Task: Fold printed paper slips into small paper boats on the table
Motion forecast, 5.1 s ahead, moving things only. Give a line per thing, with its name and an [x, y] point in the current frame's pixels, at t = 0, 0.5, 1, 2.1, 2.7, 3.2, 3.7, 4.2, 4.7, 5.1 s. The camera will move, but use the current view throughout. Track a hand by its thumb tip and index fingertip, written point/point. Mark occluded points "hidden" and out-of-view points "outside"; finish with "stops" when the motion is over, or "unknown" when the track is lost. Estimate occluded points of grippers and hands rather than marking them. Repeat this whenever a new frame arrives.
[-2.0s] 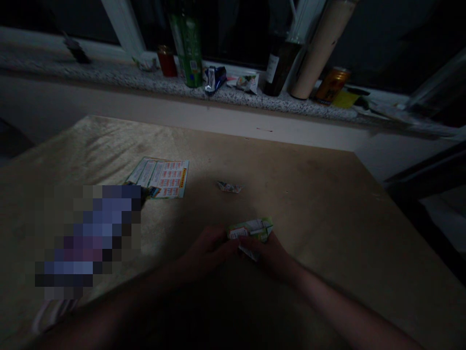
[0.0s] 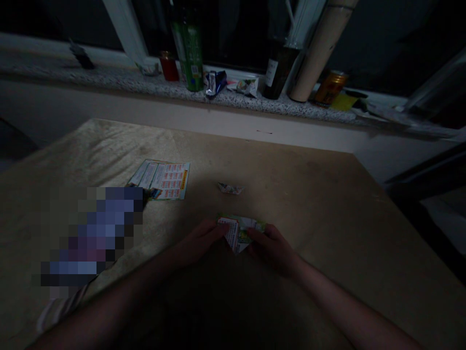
left hand: [230, 224]/[231, 244] [233, 225]/[229, 244] [234, 228]/[239, 242] [236, 228]/[237, 246] [234, 226]/[234, 242] [236, 229]/[235, 245] [235, 231]/[236, 245] [234, 229]/[237, 242] [233, 223]/[238, 233] [229, 220]/[232, 238]
right hand: [246, 230]/[242, 239] [245, 230]/[235, 225] [246, 235]/[235, 229] [246, 235]/[240, 222] [246, 226]/[246, 241] [243, 230]/[240, 234] [243, 230]/[242, 234] [243, 229]/[243, 233] [249, 221]/[243, 231] [253, 218]/[244, 230]

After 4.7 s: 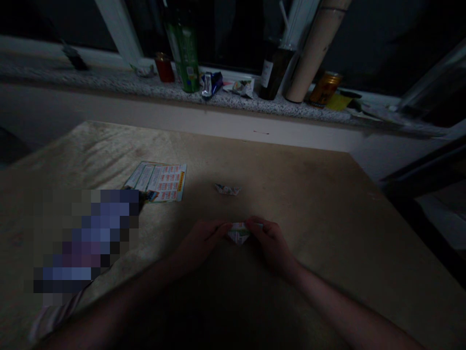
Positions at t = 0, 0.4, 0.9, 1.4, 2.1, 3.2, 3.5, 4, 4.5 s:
printed paper slip, partly folded: [239, 232] [238, 232] [237, 230] [232, 222] [240, 226] [229, 224] [229, 226] [229, 228] [231, 230]
left hand: [231, 224]/[236, 234] [227, 221]/[230, 239] [223, 216]/[225, 236] [216, 204]/[223, 213] [239, 255]/[240, 225] [235, 228]/[232, 239] [236, 229]/[231, 242] [238, 234]/[235, 246] [238, 239]/[237, 246]
right hand: [246, 222]/[241, 232] [251, 219]/[242, 231] [252, 218]/[249, 234] [249, 224]/[249, 225] [246, 231]/[240, 224] [254, 215]/[250, 231] [246, 224]/[246, 251] [243, 235]/[247, 248] [241, 239]/[246, 254]

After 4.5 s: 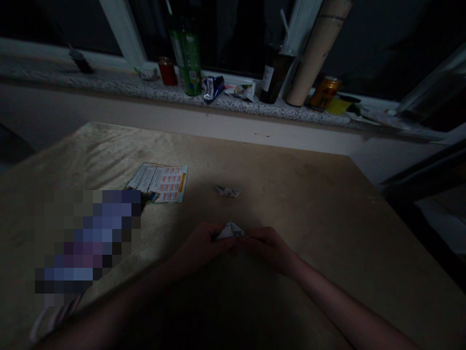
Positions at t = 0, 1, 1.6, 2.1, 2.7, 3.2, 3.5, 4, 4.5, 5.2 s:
printed paper slip, partly folded: [232, 231] [240, 223] [241, 220] [241, 220] [238, 224] [238, 225] [238, 225] stops
left hand: [238, 240]/[237, 248] [235, 224]/[243, 231] [231, 221]/[243, 231] [226, 219]/[239, 236] [225, 217]/[221, 244] [226, 220]/[218, 245] [228, 226]/[220, 245] [229, 230]/[231, 243] [229, 233]/[229, 245] [232, 234]/[235, 243]
right hand: [241, 240]/[246, 256] [249, 230]/[253, 245] [253, 227]/[256, 239] [252, 225]/[255, 239] [250, 229]/[257, 243] [249, 228]/[255, 243] [249, 228]/[256, 244] [251, 227]/[256, 240] [253, 227]/[259, 238] [254, 226]/[263, 238]

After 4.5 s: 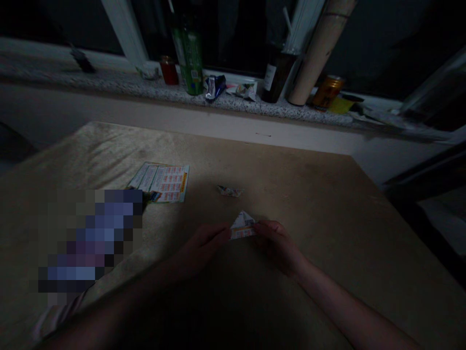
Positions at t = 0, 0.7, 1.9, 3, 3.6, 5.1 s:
printed paper slip, partly folded: [242, 227] [244, 226] [245, 227] [243, 231] [238, 227] [245, 251]
left hand: [231, 233]/[231, 245] [234, 234]/[237, 243] [243, 243]/[244, 224] [242, 233]/[247, 240] [233, 226]/[240, 231] [238, 236]/[237, 258]
right hand: [255, 227]/[260, 239] [256, 226]/[265, 238] [255, 224]/[264, 228] [254, 234]/[245, 217] [252, 242]/[236, 231] [244, 233]/[240, 242]

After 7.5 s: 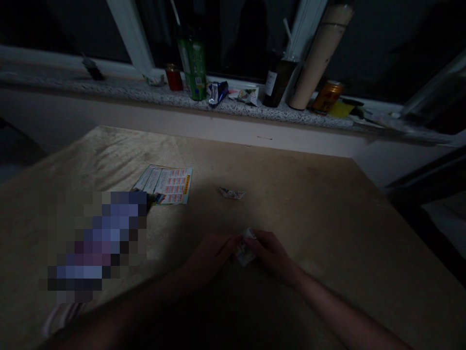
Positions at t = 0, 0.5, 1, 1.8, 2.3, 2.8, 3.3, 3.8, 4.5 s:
printed paper slip, partly folded: [246, 248] [246, 249] [241, 236] [242, 234] [242, 234] [241, 233] [240, 235] [239, 239] [241, 245]
left hand: [240, 237]/[233, 260] [252, 254]/[244, 272] [239, 230]/[239, 250] [233, 227]/[242, 220] [234, 229]/[243, 223] [240, 247]/[245, 233] [241, 245]/[240, 231] [241, 237]/[240, 226] [242, 240]/[241, 248]
right hand: [244, 240]/[246, 253] [247, 231]/[250, 245] [248, 232]/[252, 248] [255, 227]/[248, 227] [249, 242]/[250, 232] [249, 243]/[251, 239] [250, 242]/[249, 243] [245, 238]/[245, 234] [246, 235]/[248, 245]

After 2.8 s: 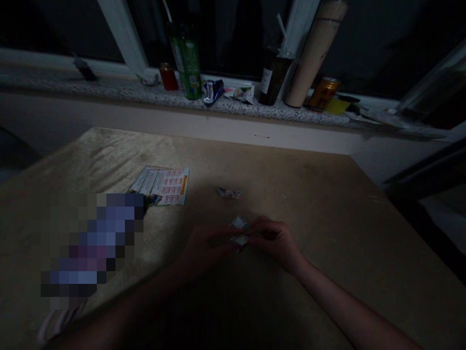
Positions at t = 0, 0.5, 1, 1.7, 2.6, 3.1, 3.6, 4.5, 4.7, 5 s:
printed paper slip, partly folded: [239, 232] [237, 235] [237, 239] [239, 245] [241, 244] [245, 238] [246, 236] [242, 244] [242, 246] [244, 247]
left hand: [238, 246]/[243, 233] [239, 245]/[238, 231] [239, 236]/[238, 225] [240, 240]/[239, 248] [240, 240]/[240, 250] [236, 232]/[238, 254] [235, 231]/[240, 248] [239, 237]/[232, 264] [240, 239]/[233, 265] [240, 239]/[240, 256]
right hand: [247, 243]/[249, 239] [247, 241]/[246, 243] [243, 238]/[242, 234] [243, 235]/[246, 244] [247, 234]/[250, 242] [252, 229]/[255, 238] [253, 228]/[256, 236] [245, 238]/[244, 248] [243, 237]/[241, 256] [243, 240]/[242, 258]

